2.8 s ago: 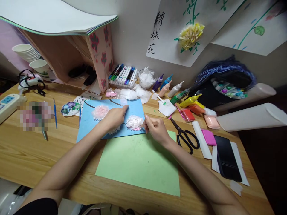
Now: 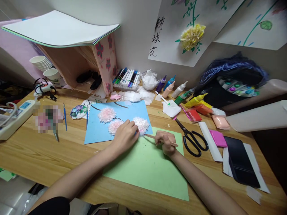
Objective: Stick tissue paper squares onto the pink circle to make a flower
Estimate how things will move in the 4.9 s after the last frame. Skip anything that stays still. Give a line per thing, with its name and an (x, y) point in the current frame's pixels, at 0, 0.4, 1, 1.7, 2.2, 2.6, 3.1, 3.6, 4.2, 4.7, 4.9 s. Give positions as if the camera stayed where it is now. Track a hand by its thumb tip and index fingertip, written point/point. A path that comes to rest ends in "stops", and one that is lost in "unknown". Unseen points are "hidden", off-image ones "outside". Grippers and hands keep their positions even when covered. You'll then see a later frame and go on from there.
wooden craft stick: (161, 140) (154, 138) (148, 123) (158, 136) (153, 135) (148, 125) (157, 124) (167, 128) (167, 128) (169, 134) (155, 139)
white tissue square: hidden hidden hidden hidden hidden hidden hidden hidden (133, 94) (142, 132) (137, 141)
left hand: (139, 131)/(136, 133) (138, 125)/(135, 127) (123, 115)/(128, 110) (122, 116)/(128, 113) (122, 116)/(128, 112) (123, 116)/(128, 113) (122, 117)/(128, 114) (130, 103)/(130, 98) (135, 94)/(134, 95) (143, 131)/(142, 134) (136, 140)/(136, 142)
right hand: (164, 134)/(157, 145) (156, 135)/(151, 143) (146, 115)/(145, 129) (158, 130)/(154, 141) (153, 129)/(150, 140) (146, 116)/(147, 130) (155, 114)/(153, 128) (171, 119)/(165, 130) (172, 120)/(165, 130) (172, 126)/(163, 137) (157, 135)/(152, 145)

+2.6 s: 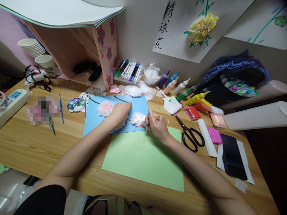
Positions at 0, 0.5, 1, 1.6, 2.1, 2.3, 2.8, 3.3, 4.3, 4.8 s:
wooden craft stick: (149, 120) (160, 120) (168, 124) (168, 124) (169, 130) (156, 135) (151, 129) (151, 129) (148, 134) (143, 118)
white tissue square: hidden hidden hidden (134, 88) (143, 128) (138, 136) (138, 127) (137, 126) (138, 124) hidden
left hand: (123, 110)/(128, 108) (122, 111)/(128, 109) (131, 97)/(131, 92) (137, 88)/(136, 90) (145, 126)/(143, 129) (137, 135)/(136, 137) (136, 130)/(136, 132) (135, 124)/(134, 125) (131, 108)/(133, 108) (127, 110)/(132, 108)
right hand: (148, 111)/(148, 125) (159, 110)/(155, 123) (173, 116)/(165, 126) (173, 116)/(165, 126) (174, 122)/(164, 133) (158, 131)/(152, 140) (152, 125)/(148, 134) (152, 126)/(147, 134) (144, 133)/(143, 137) (143, 109)/(143, 122)

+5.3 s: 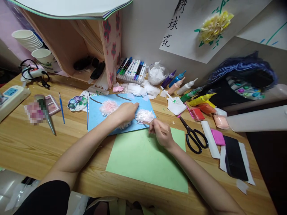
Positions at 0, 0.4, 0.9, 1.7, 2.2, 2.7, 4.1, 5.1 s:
wooden craft stick: (153, 127) (155, 134) (152, 136) (153, 134) (146, 116) (161, 134) (152, 128) (153, 129)
right hand: (154, 121)/(150, 131) (155, 132)/(151, 139) (152, 136)/(149, 141) (152, 132)/(148, 137) (143, 107)/(143, 121) (163, 128)/(156, 139) (153, 123)/(149, 131) (153, 126)/(150, 135)

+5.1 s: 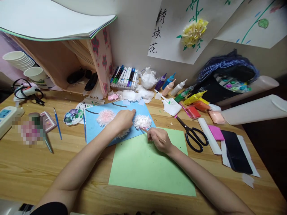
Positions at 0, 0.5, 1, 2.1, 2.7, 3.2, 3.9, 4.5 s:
wooden craft stick: (152, 134) (164, 125) (165, 123) (163, 123) (166, 127) (159, 136) (166, 135) (156, 137)
white tissue square: hidden hidden hidden (125, 106) (138, 123) (142, 132) (144, 128) (144, 126)
left hand: (128, 117)/(134, 114) (128, 114)/(134, 112) (127, 99)/(128, 99) (123, 104)/(125, 102) (134, 124)/(140, 121) (139, 127)/(144, 127) (139, 125)/(145, 124) (140, 125)/(146, 120)
right hand: (151, 131)/(150, 140) (169, 118)/(162, 128) (170, 115)/(164, 125) (169, 115)/(163, 126) (171, 119)/(163, 131) (160, 131)/(154, 141) (172, 129)/(161, 140) (157, 133)/(153, 141)

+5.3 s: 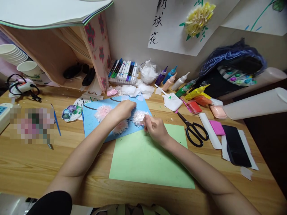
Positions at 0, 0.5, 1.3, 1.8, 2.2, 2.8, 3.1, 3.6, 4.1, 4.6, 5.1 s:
wooden craft stick: (146, 122) (151, 123) (163, 131) (161, 130) (161, 130) (163, 130) (165, 131) (157, 131) (157, 130) (158, 130) (162, 136)
white tissue square: (125, 99) (125, 99) (125, 99) (125, 99) (125, 99) (125, 99) (135, 115) (141, 124) (141, 125) stops
left hand: (127, 110)/(135, 110) (128, 109)/(133, 111) (125, 99)/(124, 94) (120, 98)/(120, 99) (121, 98)/(121, 100) (122, 99)/(122, 101) (133, 114)/(132, 114) (137, 125)/(138, 124) (139, 125)/(138, 123) (140, 129)/(143, 129) (138, 121)/(143, 120)
right hand: (145, 116)/(145, 128) (149, 117)/(148, 128) (165, 125)/(157, 134) (162, 125)/(156, 134) (163, 125)/(157, 134) (165, 125)/(158, 134) (168, 126)/(160, 135) (158, 128)/(153, 135) (158, 126)/(153, 134) (158, 126)/(153, 134) (164, 132)/(157, 141)

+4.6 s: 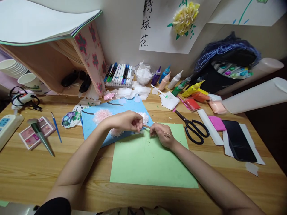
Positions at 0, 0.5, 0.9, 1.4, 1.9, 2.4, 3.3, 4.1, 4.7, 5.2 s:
wooden craft stick: (156, 130) (159, 136) (154, 132) (146, 125) (149, 122) (156, 135) (143, 117) (157, 126) (159, 125) (160, 125)
left hand: (138, 130)/(140, 131) (135, 122)/(140, 122) (133, 116)/(137, 114) (123, 112)/(132, 110) (121, 113)/(132, 110) (121, 113)/(132, 110) (122, 113)/(132, 110) (122, 104)/(125, 102) (119, 101)/(118, 102) (119, 101)/(118, 102)
right hand: (155, 127)/(151, 135) (161, 132)/(156, 142) (155, 129)/(150, 137) (144, 118)/(146, 129) (148, 113)/(146, 125) (157, 133)/(153, 140) (139, 105)/(141, 118) (161, 117)/(157, 129) (165, 115)/(160, 128) (163, 116)/(160, 128)

